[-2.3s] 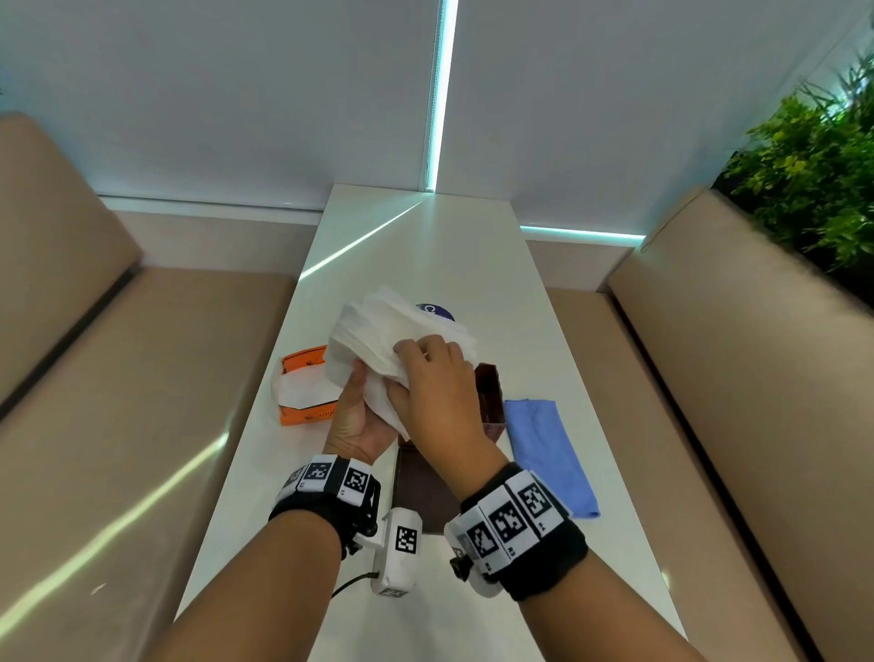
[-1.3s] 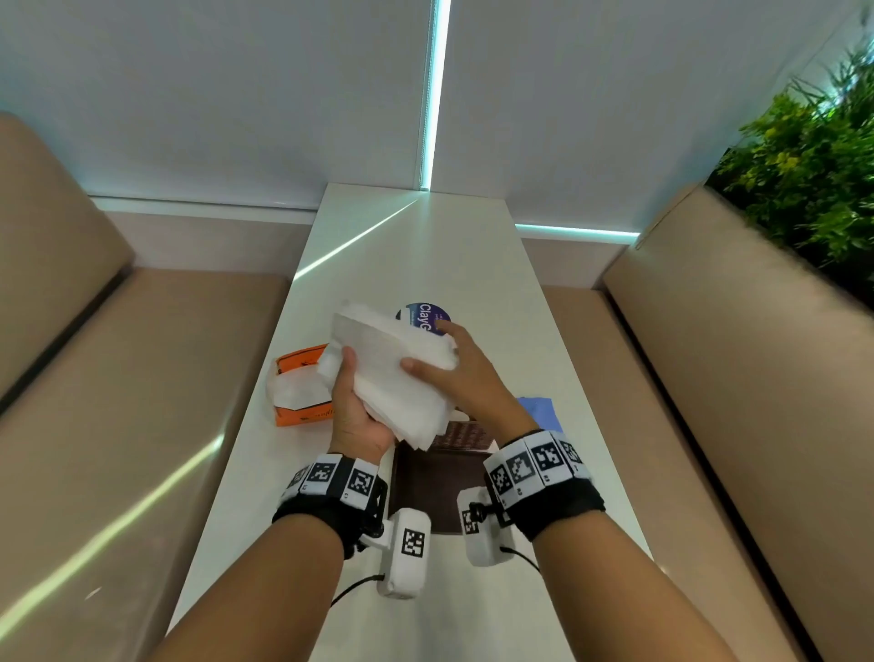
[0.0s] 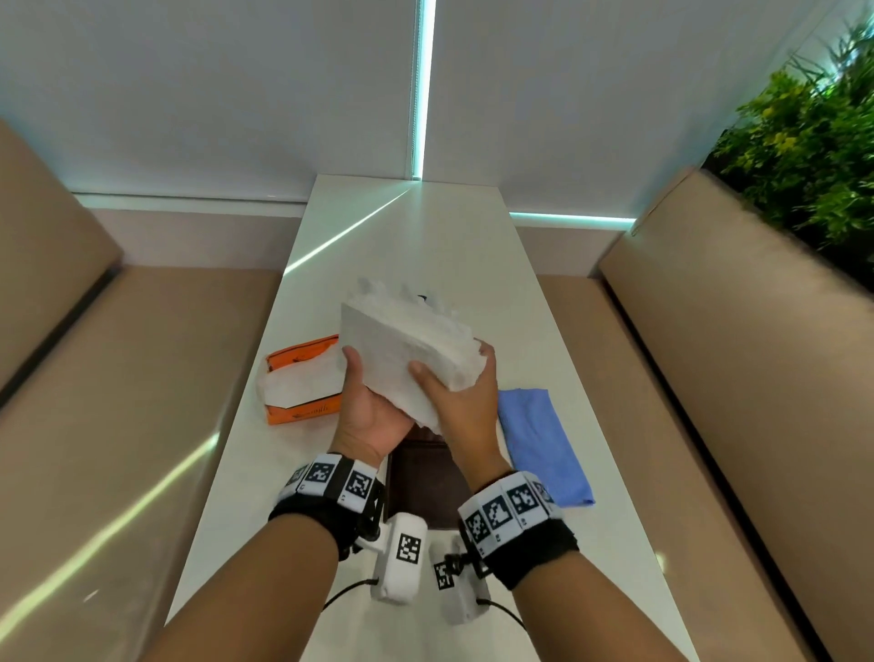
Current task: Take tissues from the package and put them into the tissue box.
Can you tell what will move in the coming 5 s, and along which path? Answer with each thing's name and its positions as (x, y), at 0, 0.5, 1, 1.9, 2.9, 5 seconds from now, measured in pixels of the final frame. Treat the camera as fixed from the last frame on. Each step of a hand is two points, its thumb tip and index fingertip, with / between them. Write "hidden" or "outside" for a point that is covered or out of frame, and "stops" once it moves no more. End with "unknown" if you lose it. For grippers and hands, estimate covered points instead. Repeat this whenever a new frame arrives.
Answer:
white tissue stack: (407, 351) (385, 356) (419, 371) (439, 379) hidden (423, 397)
left hand: (362, 340)/(409, 325) (347, 338)/(398, 318) (386, 345)/(397, 341) (419, 370)/(399, 361) unknown
right hand: (407, 367)/(453, 339) (390, 384)/(413, 333) (434, 357)/(453, 352) (463, 372)/(472, 347) unknown

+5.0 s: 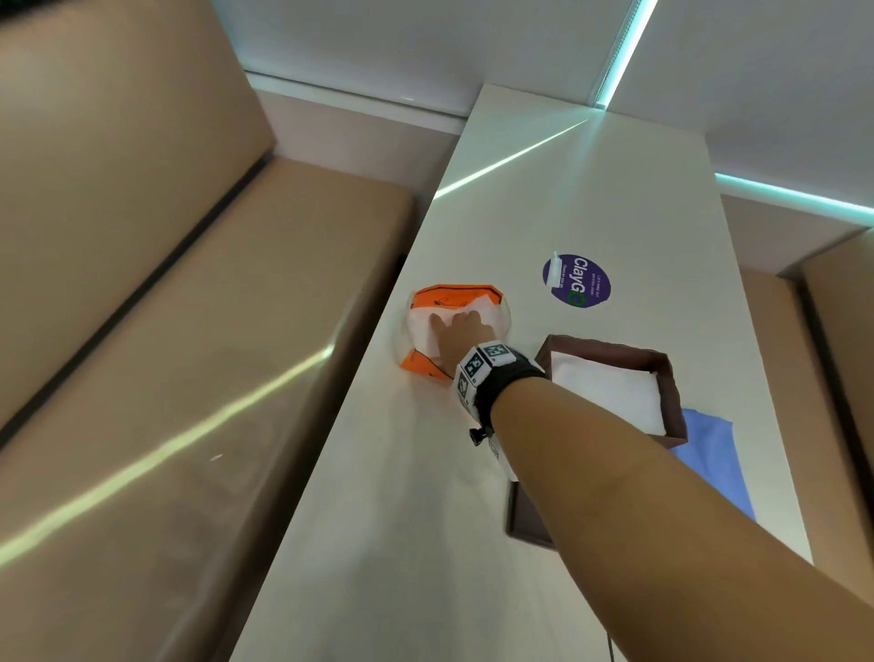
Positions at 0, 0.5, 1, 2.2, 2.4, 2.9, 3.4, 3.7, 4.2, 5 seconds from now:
white tissue stack: hidden hidden (444, 343) (597, 329) (593, 331) (582, 308) (574, 308) (569, 327) (560, 343) (558, 360)
orange tissue package: (451, 329) (451, 329) (452, 367) (460, 342) stops

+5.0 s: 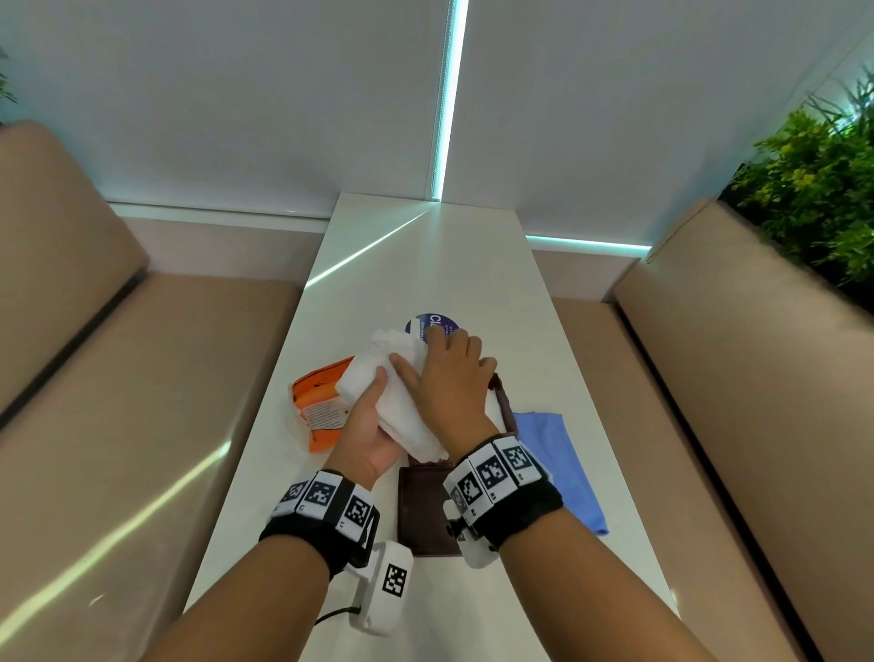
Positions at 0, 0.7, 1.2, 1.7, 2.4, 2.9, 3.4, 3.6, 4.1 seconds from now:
white tissue stack: (393, 390) (418, 401) (433, 373) (427, 359) (460, 396) (455, 405) hidden hidden hidden
left hand: (386, 367)/(416, 366) (360, 351)/(399, 357) (379, 355)/(399, 346) (353, 331)/(407, 316) (429, 381)/(430, 373) (429, 398)/(422, 370) unknown
right hand: (398, 353)/(431, 339) (429, 384)/(441, 372) (447, 369)/(453, 349) (436, 377)/(448, 347) (482, 375)/(495, 343) (479, 398)/(476, 371) unknown

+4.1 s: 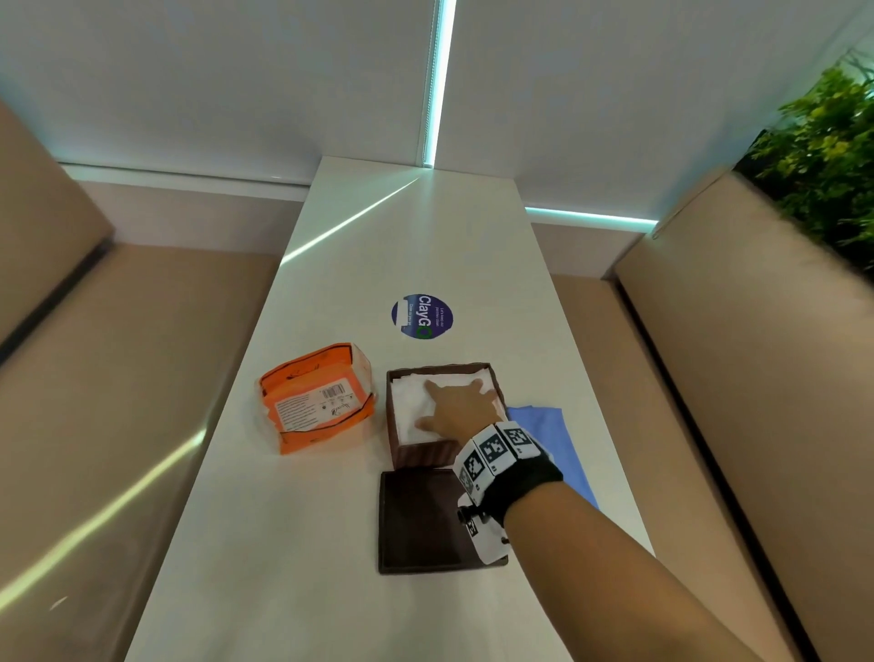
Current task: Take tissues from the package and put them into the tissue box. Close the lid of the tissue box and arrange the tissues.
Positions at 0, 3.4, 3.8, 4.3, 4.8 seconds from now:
dark brown box lid: (433, 520) hidden (448, 398) stops

